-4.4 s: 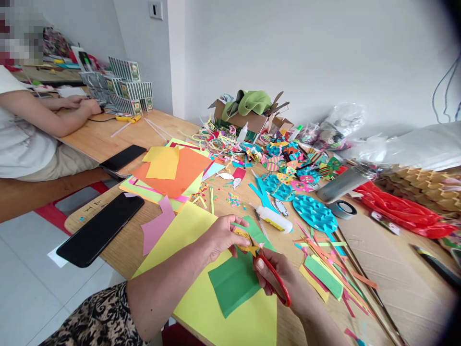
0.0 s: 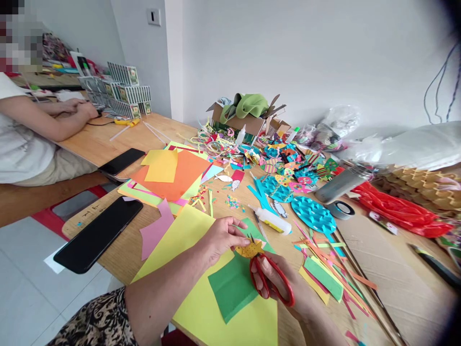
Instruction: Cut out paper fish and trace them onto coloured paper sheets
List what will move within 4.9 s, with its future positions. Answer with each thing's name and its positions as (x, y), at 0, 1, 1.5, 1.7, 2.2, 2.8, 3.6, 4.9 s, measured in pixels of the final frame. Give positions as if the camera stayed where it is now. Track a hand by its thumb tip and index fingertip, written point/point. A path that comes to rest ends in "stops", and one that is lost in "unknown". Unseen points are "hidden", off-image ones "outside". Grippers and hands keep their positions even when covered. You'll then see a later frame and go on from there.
right hand: (257, 258)/(257, 279) (257, 259)/(258, 278) (254, 261)/(255, 277) (251, 260)/(257, 278) (250, 261)/(258, 278) (252, 258)/(255, 277) (249, 260)/(257, 274) (254, 268)/(261, 280)

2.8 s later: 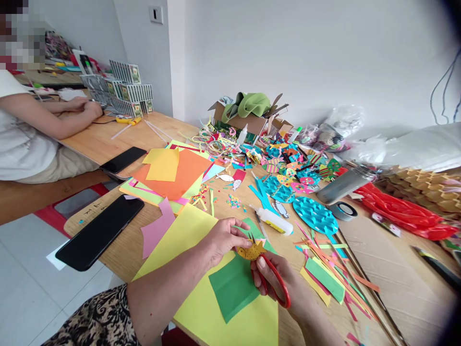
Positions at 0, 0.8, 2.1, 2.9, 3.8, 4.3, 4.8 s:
right hand: (253, 258)/(256, 277) (251, 260)/(258, 275) (256, 268)/(262, 281) stops

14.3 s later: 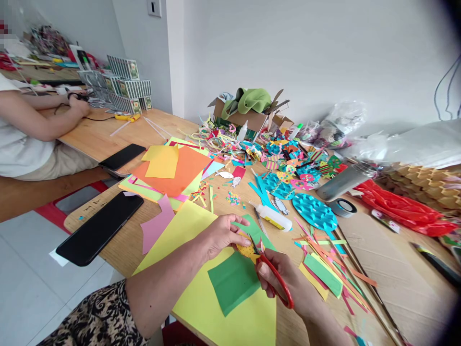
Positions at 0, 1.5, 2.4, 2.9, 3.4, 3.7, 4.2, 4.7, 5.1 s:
yellow paper fish: (247, 251) (247, 249) (246, 244) stops

